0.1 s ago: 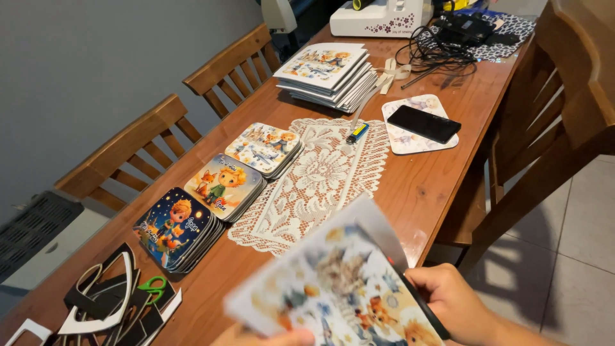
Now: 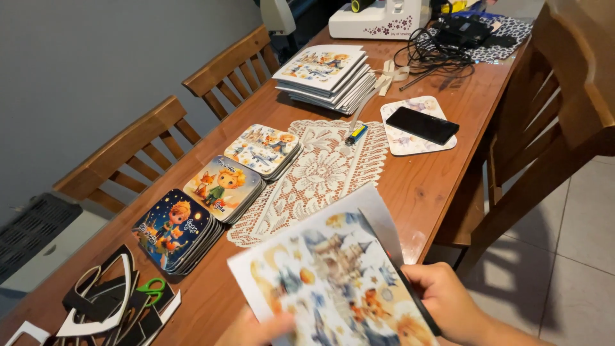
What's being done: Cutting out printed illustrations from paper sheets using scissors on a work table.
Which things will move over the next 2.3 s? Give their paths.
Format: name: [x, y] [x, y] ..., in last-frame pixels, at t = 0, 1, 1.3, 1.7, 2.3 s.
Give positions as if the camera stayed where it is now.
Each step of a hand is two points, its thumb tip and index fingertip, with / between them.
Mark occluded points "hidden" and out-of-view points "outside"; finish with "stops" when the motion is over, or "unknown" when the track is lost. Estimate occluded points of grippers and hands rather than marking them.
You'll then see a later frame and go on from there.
printed castle illustration sheet: [332, 284] [306, 295] [300, 303] [296, 310] hidden
black scissors: [404, 281] [398, 284] [402, 287] [412, 287] [334, 291]
left hand: [289, 320]/[299, 286] [269, 312]/[277, 293] [265, 312]/[274, 301] [261, 311]/[262, 319] unknown
right hand: [383, 304]/[387, 299] [385, 305]/[408, 310] [392, 312]/[411, 317] [409, 312]/[447, 311] [322, 319]/[324, 325]

